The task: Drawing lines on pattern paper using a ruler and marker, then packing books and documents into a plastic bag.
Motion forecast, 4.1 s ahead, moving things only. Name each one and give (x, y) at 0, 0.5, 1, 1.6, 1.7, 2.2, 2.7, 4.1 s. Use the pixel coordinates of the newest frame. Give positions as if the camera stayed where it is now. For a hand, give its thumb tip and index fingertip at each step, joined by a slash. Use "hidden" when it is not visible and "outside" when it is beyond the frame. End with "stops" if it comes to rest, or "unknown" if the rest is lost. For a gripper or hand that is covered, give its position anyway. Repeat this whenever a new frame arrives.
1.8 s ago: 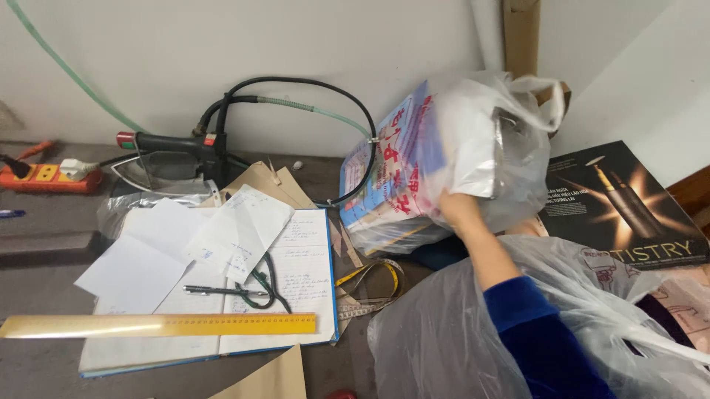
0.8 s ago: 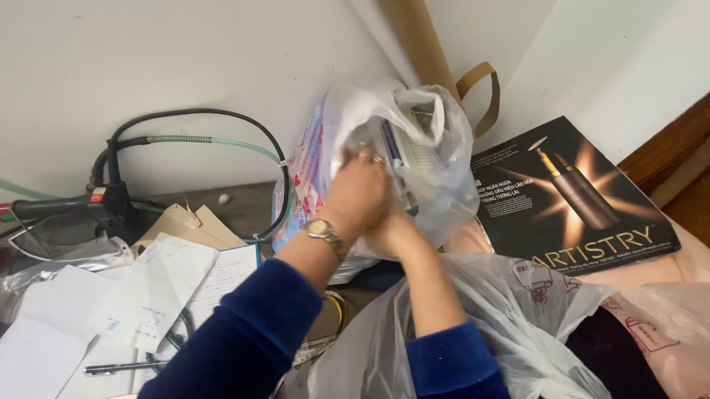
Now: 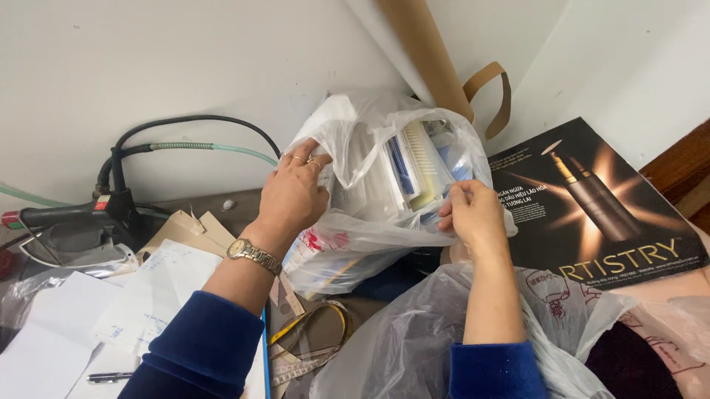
white plastic bag of books: (383, 188) (389, 176) (366, 189) (337, 189) (334, 189) (325, 187) (319, 190) (341, 175)
blue and white spiral notebook in clear cover: (410, 164) (410, 164) (392, 161) (350, 168) (346, 167) (335, 164) (336, 158) (370, 146)
stack of white papers: hidden hidden (292, 161) (277, 175) (273, 175) (266, 176) (261, 177) hidden
left hand: (319, 194)/(328, 164) (389, 206)/(405, 203) (291, 212)/(304, 212) (243, 213)/(274, 193) (238, 209)/(267, 186) (234, 202)/(257, 193) (229, 204)/(251, 192) (356, 194)/(379, 171)
right hand: (453, 187)/(451, 188) (437, 192)/(440, 182) (423, 197)/(414, 179) (377, 211)/(376, 175) (373, 213)/(370, 178) (360, 220)/(354, 179) (355, 207)/(359, 191) (321, 255)/(325, 251)

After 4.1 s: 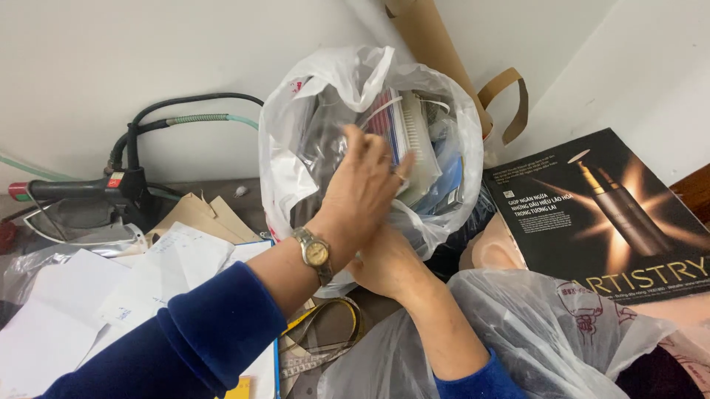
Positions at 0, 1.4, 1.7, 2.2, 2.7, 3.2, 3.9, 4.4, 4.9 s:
white plastic bag of books: (368, 166) (359, 169) (359, 171) (356, 168) (353, 169) (344, 167) (386, 184) (396, 185) (392, 184)
blue and white spiral notebook in clear cover: (404, 139) (354, 142) (348, 148) (348, 144) (346, 145) (407, 156) stops
left hand: (383, 187)/(406, 166) (351, 168)/(327, 160) (325, 166)/(312, 162) (325, 161)/(313, 163) (328, 164)/(316, 164) (322, 118)/(321, 115) (282, 178)/(281, 156) (333, 192)/(319, 182) (325, 191)/(316, 188)
right hand: (342, 247)/(345, 242) (345, 233)/(345, 223) (393, 217)/(405, 242) (349, 209)/(340, 192) (399, 199)/(414, 181) (390, 197)/(403, 172) (334, 226)/(332, 216) (340, 223)/(359, 207) (356, 204)/(376, 185)

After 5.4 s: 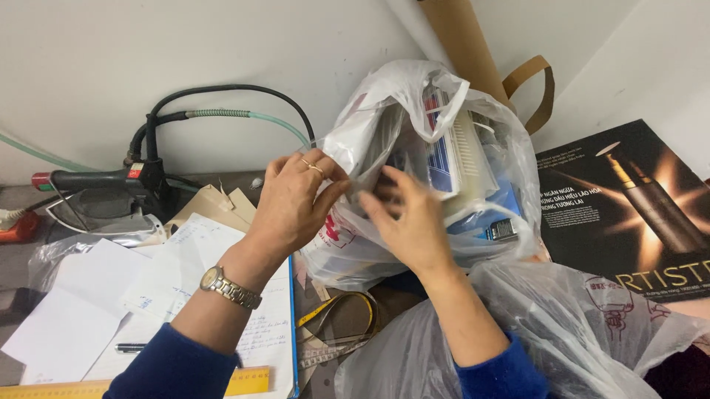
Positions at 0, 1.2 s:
stack of white papers: (364, 146) (402, 176)
left hand: (347, 185)/(342, 185) (379, 197)/(391, 179)
right hand: (365, 199)/(383, 174) (400, 201)/(398, 186)

